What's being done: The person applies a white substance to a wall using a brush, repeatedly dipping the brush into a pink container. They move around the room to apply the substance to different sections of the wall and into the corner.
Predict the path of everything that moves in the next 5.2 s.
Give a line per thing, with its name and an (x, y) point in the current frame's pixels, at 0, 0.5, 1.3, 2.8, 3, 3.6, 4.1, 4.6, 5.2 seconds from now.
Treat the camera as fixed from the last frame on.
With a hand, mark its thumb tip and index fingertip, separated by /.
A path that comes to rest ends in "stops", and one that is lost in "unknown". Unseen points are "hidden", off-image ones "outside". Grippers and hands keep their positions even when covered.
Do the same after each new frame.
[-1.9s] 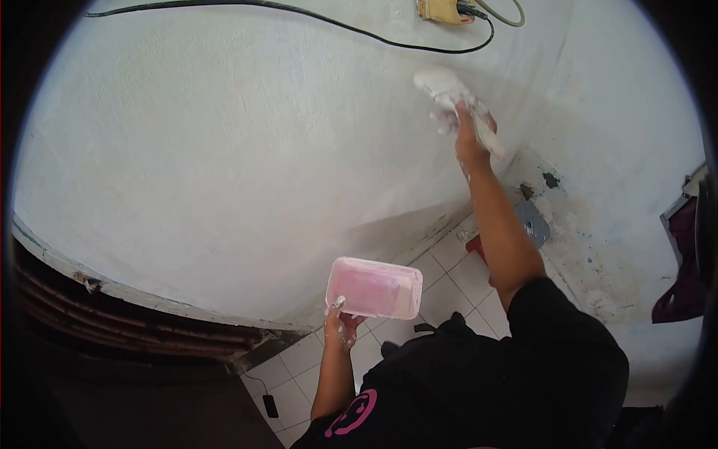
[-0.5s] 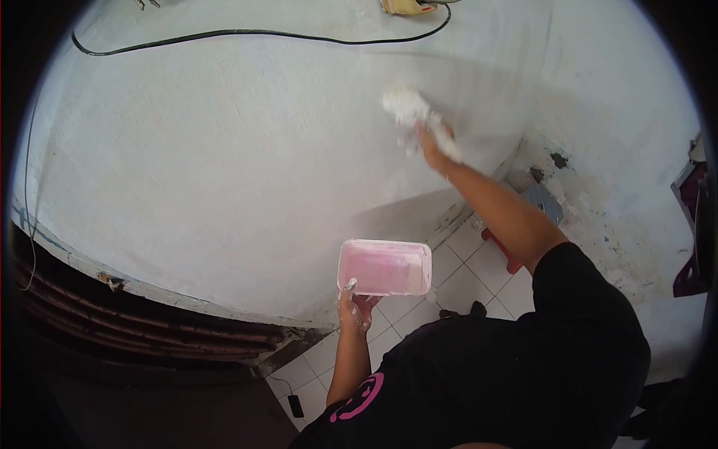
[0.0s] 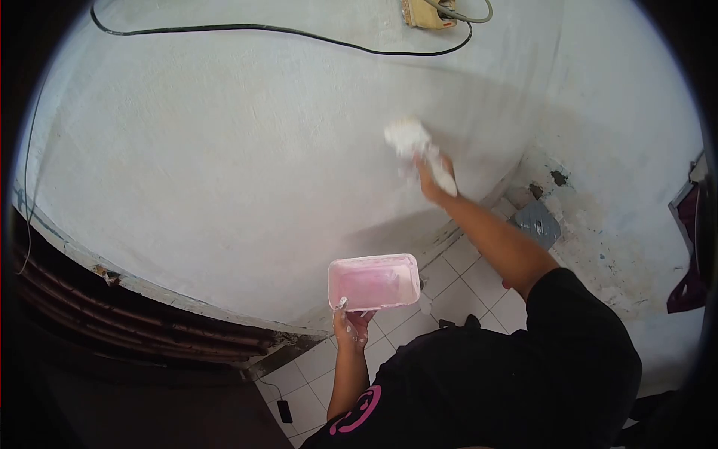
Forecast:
pink plastic container: (374, 282) (379, 274) (367, 270) (341, 299) (350, 296) (354, 299) (358, 304) (365, 307) (404, 310)
white-coated paintbrush: (418, 149) (426, 157) (445, 195) (377, 296) (358, 296) (353, 295) (355, 294) (367, 298) (451, 286)
left hand: (342, 299)/(350, 287) (342, 295)/(354, 276) (342, 297)/(340, 281) (316, 313)/(315, 296) (324, 308)/(325, 289) (327, 309)/(332, 291) (334, 316)/(336, 299) (337, 318)/(343, 308) (379, 330)/(378, 315)
right hand: (417, 154)/(416, 147) (425, 160)/(422, 156) (467, 185)/(443, 184) (375, 304)/(372, 297) (361, 309)/(353, 297) (364, 312)/(358, 301) (353, 304)/(352, 296) (367, 309)/(362, 301) (456, 292)/(449, 288)

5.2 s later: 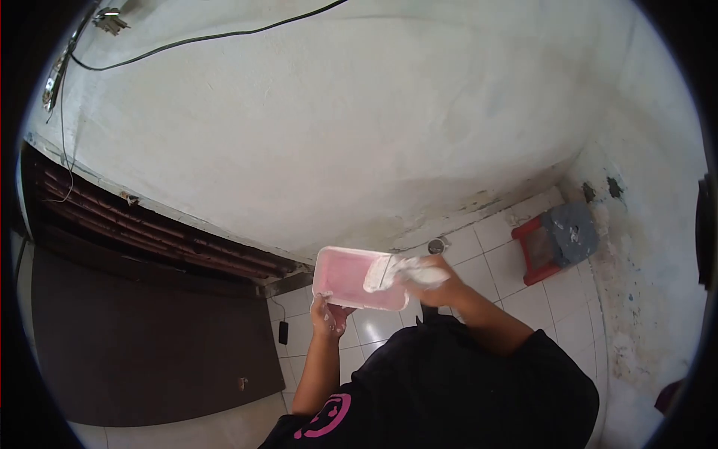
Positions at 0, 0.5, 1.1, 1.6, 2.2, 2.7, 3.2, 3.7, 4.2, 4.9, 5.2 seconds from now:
pink plastic container: (359, 278) (461, 302) (589, 240) (600, 223) (600, 223) (545, 230) (479, 224) (475, 218) (482, 214) (483, 210) (502, 198)
white-coated paintbrush: (401, 273) (559, 248) (647, 225) (647, 253) (630, 249) (612, 216) (561, 189) (551, 149) (539, 154) (533, 161) (563, 124)
left hand: (322, 290)/(336, 274) (414, 322)/(424, 297) (592, 267)/(574, 241) (606, 247)/(595, 228) (605, 247)/(592, 228) (554, 247)/(537, 232) (482, 229)/(470, 224) (478, 224)/(468, 219) (482, 220)/(476, 213) (485, 218)/(475, 212) (505, 204)/(494, 197)
right hand: (402, 281)/(398, 274) (575, 265)/(564, 242) (650, 245)/(645, 232) (650, 264)/(648, 259) (629, 256)/(630, 252) (623, 217)/(615, 215) (577, 195)/(562, 184) (558, 154)/(559, 151) (541, 157)/(543, 158) (534, 160)/(537, 163) (564, 123)/(566, 123)

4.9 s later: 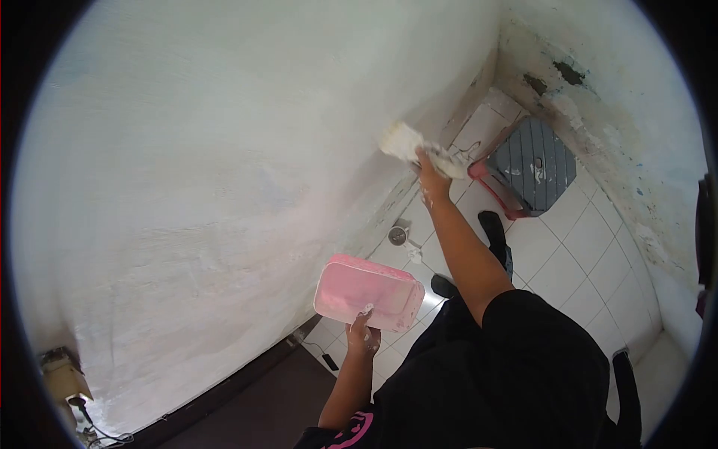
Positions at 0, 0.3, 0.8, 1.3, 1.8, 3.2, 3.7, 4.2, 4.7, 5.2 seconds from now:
pink plastic container: (368, 293) (372, 290) (372, 288) (444, 398) (543, 420) (596, 407) (566, 384) (505, 387) (489, 386) (490, 375)
white-coated paintbrush: (418, 150) (421, 93) hidden hidden (618, 430) hidden hidden hidden hidden hidden
left hand: (370, 311)/(362, 296) (374, 307)/(365, 288) (355, 341)/(370, 262) outside/(425, 343) (534, 442)/(520, 412) (599, 436)/(573, 398) (566, 413)/(547, 380) (494, 415)/(489, 375) (475, 412)/(471, 378) unknown
right hand: (419, 151)/(428, 146) (421, 90)/(427, 83) unknown

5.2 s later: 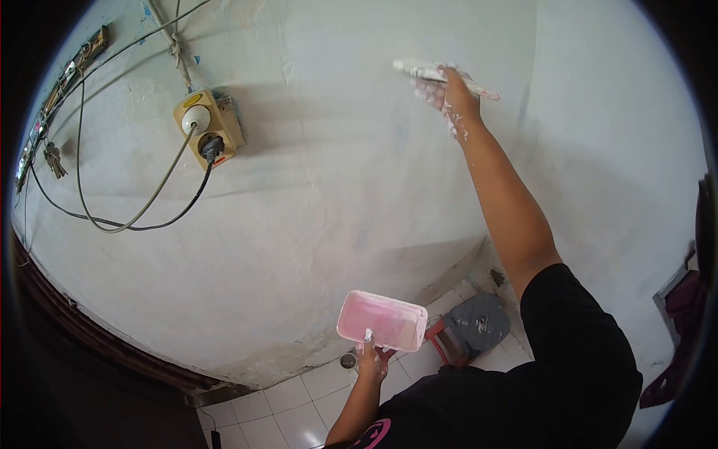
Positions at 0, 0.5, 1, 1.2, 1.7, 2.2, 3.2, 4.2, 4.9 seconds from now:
pink plastic container: (393, 316) (394, 319) (441, 272) (458, 254) (431, 228) (428, 221) (435, 224) (416, 241) (406, 256)
white-coated paintbrush: (436, 75) (461, 206) (508, 176) (497, 162) (458, 115) (449, 124) (448, 125) (444, 73) (445, 135)
right hand: (439, 72)/(433, 77) (471, 200)/(463, 201) (503, 180)/(504, 172) (495, 168)/(494, 160) (462, 115)/(461, 107) (454, 117)/(445, 114) (453, 122)/(445, 120) (450, 78)/(434, 75) (452, 144)/(442, 138)

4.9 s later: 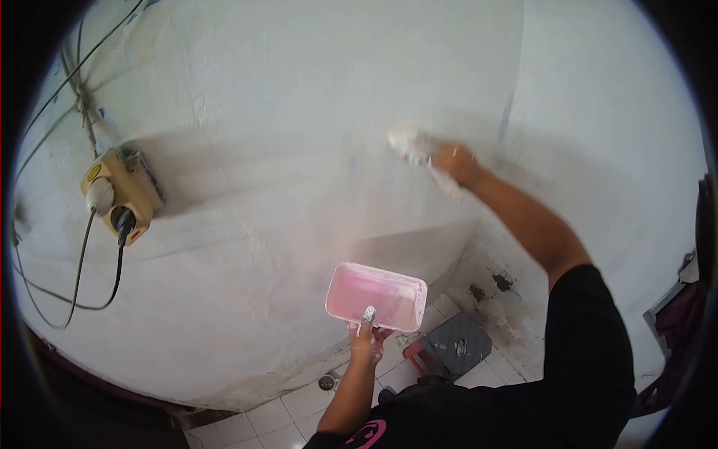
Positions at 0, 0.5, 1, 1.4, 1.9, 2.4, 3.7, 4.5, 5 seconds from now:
pink plastic container: (376, 297) (376, 332) (383, 351) (377, 358) (364, 360) (345, 372) (319, 371) (297, 364) (291, 367)
white-coated paintbrush: (423, 155) (461, 319) (435, 362) (429, 367) (406, 372) (400, 386) (399, 298) (368, 301) (361, 288)
left hand: (372, 309)/(365, 300) (372, 345)/(367, 331) (385, 365)/(373, 354) (382, 375)/(374, 370) (368, 379)/(359, 370) (348, 392)/(345, 385) (314, 380)/(314, 369) (290, 373)/(292, 362) (282, 376)/(284, 365)
right hand: (431, 165)/(419, 159) (461, 317)/(462, 305) (429, 371)/(430, 359) (421, 378)/(423, 370) (395, 381)/(398, 373) (389, 392)/(390, 385) (401, 297)/(408, 294) (364, 297)/(378, 293) (356, 283)/(368, 281)

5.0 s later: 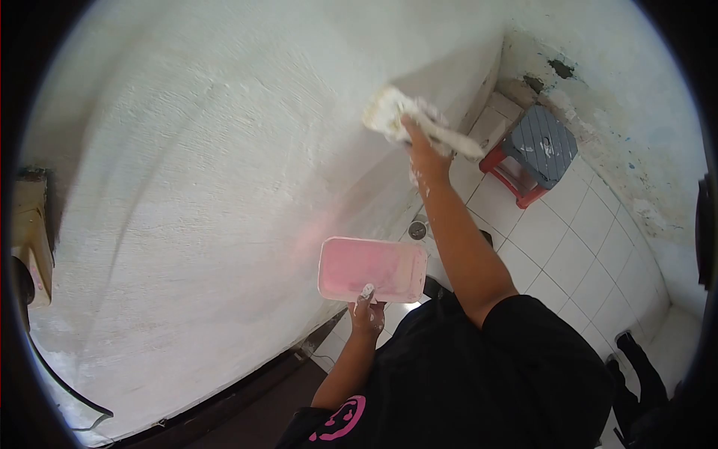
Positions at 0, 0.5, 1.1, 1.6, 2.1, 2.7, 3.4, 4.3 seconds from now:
pink plastic container: (372, 269) (366, 272) (448, 223) (487, 199) (512, 211) (634, 91) (635, 70) (528, 20)
white-coated paintbrush: (413, 121) (426, 57) (568, 150) (588, 208) (589, 197) hidden hidden outside
left hand: (368, 289)/(363, 271) (362, 292)/(358, 273) (445, 247)/(438, 227) (492, 233)/(477, 205) (540, 246)/(510, 225) (649, 112)/(632, 100) (649, 84)/(627, 74) (544, 26)/(524, 30)
right hand: (404, 117)/(418, 107) (410, 64)/(422, 57) (569, 155)/(563, 139) (574, 216)/(580, 195) (574, 209)/(572, 200) unknown

